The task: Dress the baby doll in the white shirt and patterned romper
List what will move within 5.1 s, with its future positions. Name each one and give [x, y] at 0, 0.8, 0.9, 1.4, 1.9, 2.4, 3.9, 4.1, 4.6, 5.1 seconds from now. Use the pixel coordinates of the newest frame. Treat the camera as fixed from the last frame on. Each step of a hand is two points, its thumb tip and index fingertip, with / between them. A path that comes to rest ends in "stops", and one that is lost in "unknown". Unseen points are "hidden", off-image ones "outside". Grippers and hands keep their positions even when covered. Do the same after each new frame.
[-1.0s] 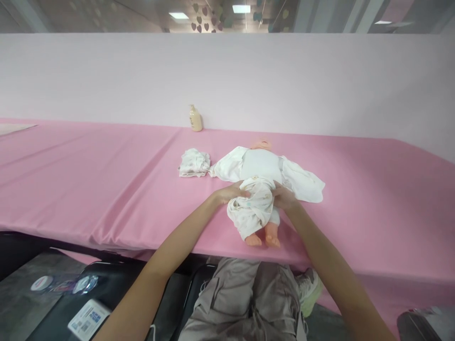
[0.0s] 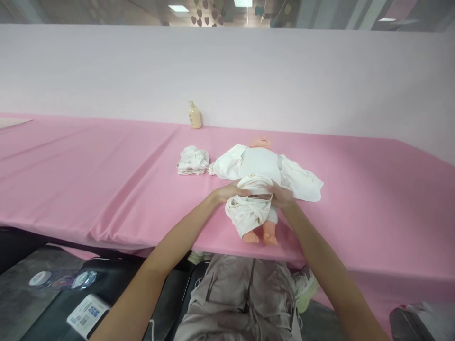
left hand: [252, 195]/[258, 186] [254, 194]/[257, 190] [253, 192]/[257, 188] [251, 192]/[248, 191] [253, 190]/[243, 194] [251, 188]/[245, 192] [252, 186]/[244, 192] stops

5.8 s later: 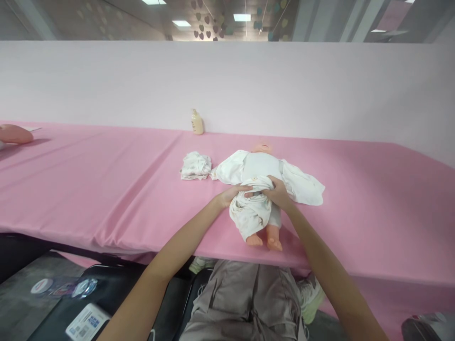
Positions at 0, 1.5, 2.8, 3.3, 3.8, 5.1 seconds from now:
right hand: [265, 190]/[262, 185] [275, 184]/[274, 173] [269, 188]/[266, 176] [269, 188]/[267, 176] [271, 189]/[263, 183] [271, 187]/[265, 179]

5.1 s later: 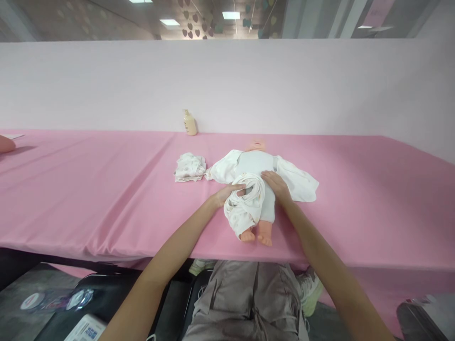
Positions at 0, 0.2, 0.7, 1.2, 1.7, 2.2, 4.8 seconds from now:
left hand: [247, 186]/[238, 195] [247, 186]/[238, 194] [247, 187]/[237, 194] [247, 187]/[238, 195] [247, 187]/[238, 194] [248, 188]/[239, 196] [254, 178]/[270, 170]

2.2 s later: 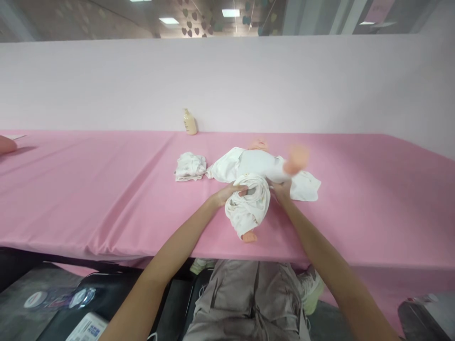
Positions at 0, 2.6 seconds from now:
left hand: [248, 187]/[239, 195] [254, 177]/[271, 169]

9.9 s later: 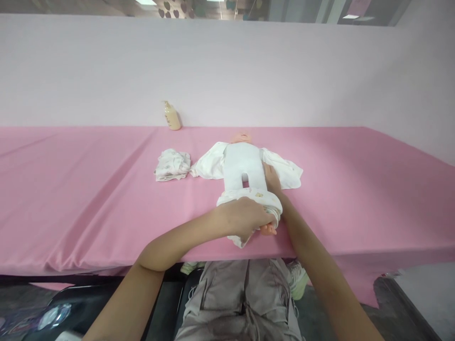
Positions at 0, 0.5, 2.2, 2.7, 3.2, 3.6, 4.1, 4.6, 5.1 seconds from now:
patterned white baby romper: [249, 204] [249, 202] [249, 205] [247, 212] [247, 212] [247, 211] [247, 215] stops
left hand: [245, 233]/[262, 230] [251, 240]/[257, 235] [243, 233]/[248, 239] [236, 178]/[238, 179] [242, 192]/[243, 194] [238, 188]/[238, 187] [238, 192]/[228, 202] [239, 189]/[234, 196] [241, 195]/[240, 197]

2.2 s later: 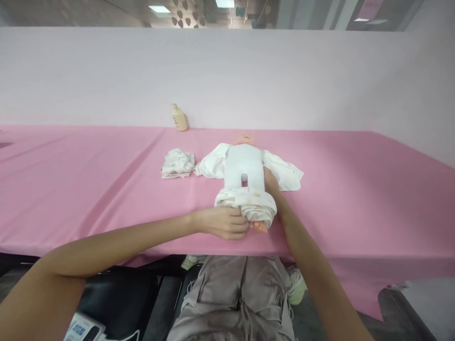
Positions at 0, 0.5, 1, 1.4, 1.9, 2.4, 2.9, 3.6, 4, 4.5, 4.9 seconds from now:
patterned white baby romper: [247, 204] [244, 210] [244, 210] [244, 210] [244, 213] [244, 215] [245, 213] stops
left hand: [240, 230]/[244, 236] [235, 178]/[238, 179] [240, 191]/[242, 194] [237, 187]/[237, 186] [236, 191]/[227, 200] [238, 188]/[234, 195] [240, 194]/[239, 196] [234, 188]/[231, 195] [236, 187]/[234, 192] [233, 190]/[222, 196] [233, 191]/[220, 195]

